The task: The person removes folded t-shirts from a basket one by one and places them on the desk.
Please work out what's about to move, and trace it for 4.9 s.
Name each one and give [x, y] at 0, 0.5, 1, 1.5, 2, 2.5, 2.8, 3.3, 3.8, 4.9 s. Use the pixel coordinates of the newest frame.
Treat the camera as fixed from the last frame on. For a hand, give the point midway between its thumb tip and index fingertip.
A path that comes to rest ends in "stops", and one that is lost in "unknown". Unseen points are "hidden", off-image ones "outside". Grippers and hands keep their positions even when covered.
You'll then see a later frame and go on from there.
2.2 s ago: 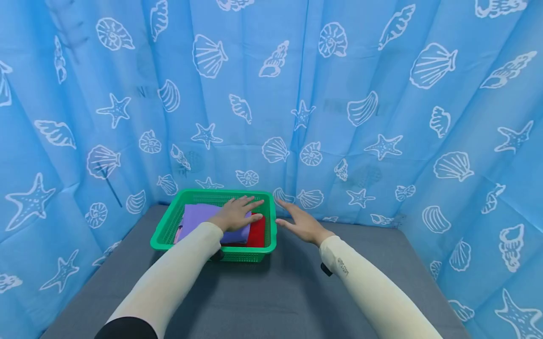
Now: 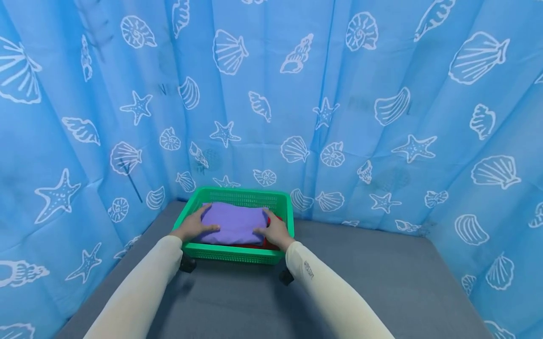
folded purple t-shirt: [233, 223] [233, 224] [235, 225] [236, 223] [234, 222] [234, 221] [232, 219] [234, 214] [241, 211] [294, 214]
left hand: [221, 216] [220, 216] [223, 218] [222, 217] [222, 215] [221, 213] [221, 211] [221, 207] [227, 202] [272, 203]
right hand: [264, 218] [263, 219] [262, 221] [262, 222] [262, 221] [263, 220] [264, 218] [265, 211] [273, 207] [320, 210]

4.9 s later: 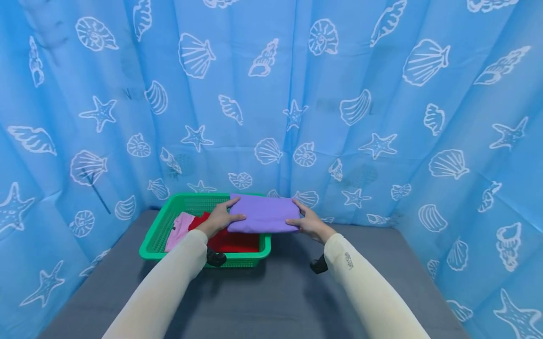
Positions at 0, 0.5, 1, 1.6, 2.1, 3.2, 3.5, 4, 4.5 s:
folded purple t-shirt: [264, 214] [280, 214] [294, 215] [312, 217] [327, 224] [341, 234] stops
left hand: [248, 206] [262, 205] [275, 205] [294, 208] [309, 217] [323, 232] stops
right hand: [295, 210] [310, 211] [323, 212] [341, 215] [355, 220] [374, 233] [375, 234] [376, 238] [351, 230]

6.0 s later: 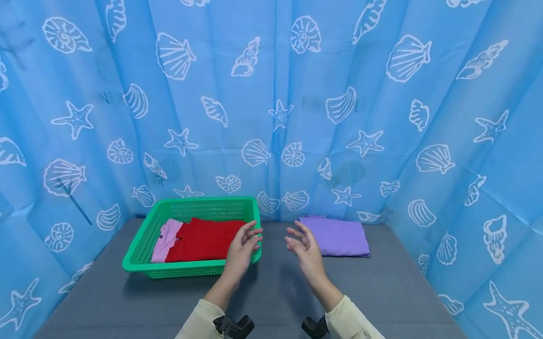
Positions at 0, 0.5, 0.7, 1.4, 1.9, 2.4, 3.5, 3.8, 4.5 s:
left hand: [263, 227] [236, 224] [227, 224] [206, 219] [195, 222] [195, 227] stops
right hand: [298, 229] [263, 226] [251, 227] [239, 228] [239, 226] [239, 229] [238, 233] [234, 234] [232, 229]

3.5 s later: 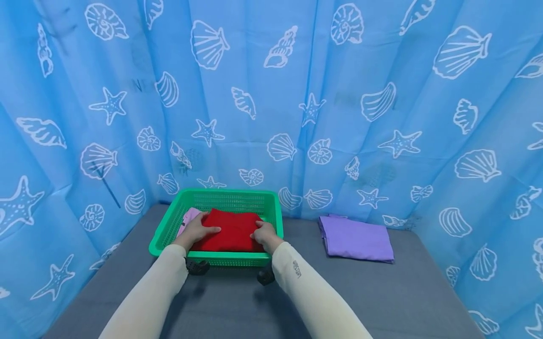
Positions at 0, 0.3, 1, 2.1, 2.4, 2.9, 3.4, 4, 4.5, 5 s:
folded red t-shirt: [228, 232] [228, 231] [229, 230] [228, 226] [227, 223] [226, 224] [230, 222] [247, 230] [260, 238] [274, 242]
left hand: [218, 221] [218, 224] [219, 221] [217, 216] [214, 214] [211, 213] [212, 210] [229, 212] [242, 223] [253, 227]
right hand: [259, 228] [255, 229] [253, 223] [255, 219] [254, 216] [255, 215] [258, 212] [276, 216] [289, 224] [301, 230]

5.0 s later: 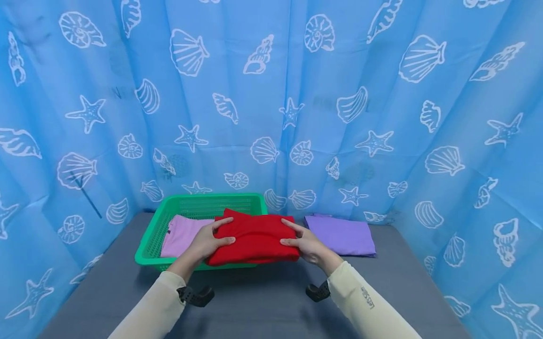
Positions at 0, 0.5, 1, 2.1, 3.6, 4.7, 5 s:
folded red t-shirt: [255, 238] [264, 243] [276, 245] [319, 246] [370, 271] [399, 281] [403, 281]
left hand: [238, 229] [247, 233] [259, 234] [299, 235] [347, 262] [375, 277] [379, 279]
right hand: [286, 230] [294, 233] [305, 235] [345, 238] [396, 262] [429, 271] [433, 271]

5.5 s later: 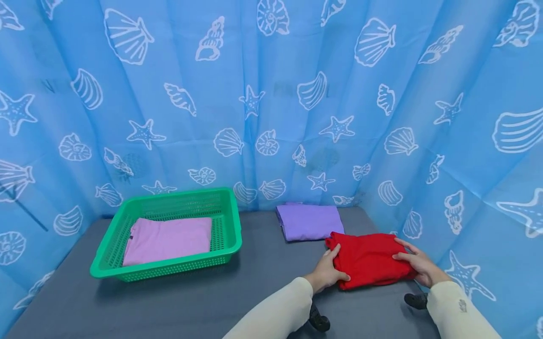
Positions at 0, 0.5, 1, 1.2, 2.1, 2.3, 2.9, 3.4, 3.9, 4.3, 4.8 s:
left hand: [351, 260] [353, 259] [352, 261] [348, 263] [294, 236] [276, 231] [235, 216] [194, 220] [170, 223] [159, 224] [152, 226]
right hand: [398, 244] [403, 246] [410, 251] [410, 250] [356, 238] [340, 233] [290, 224] [244, 227] [223, 226] [213, 223] [208, 218]

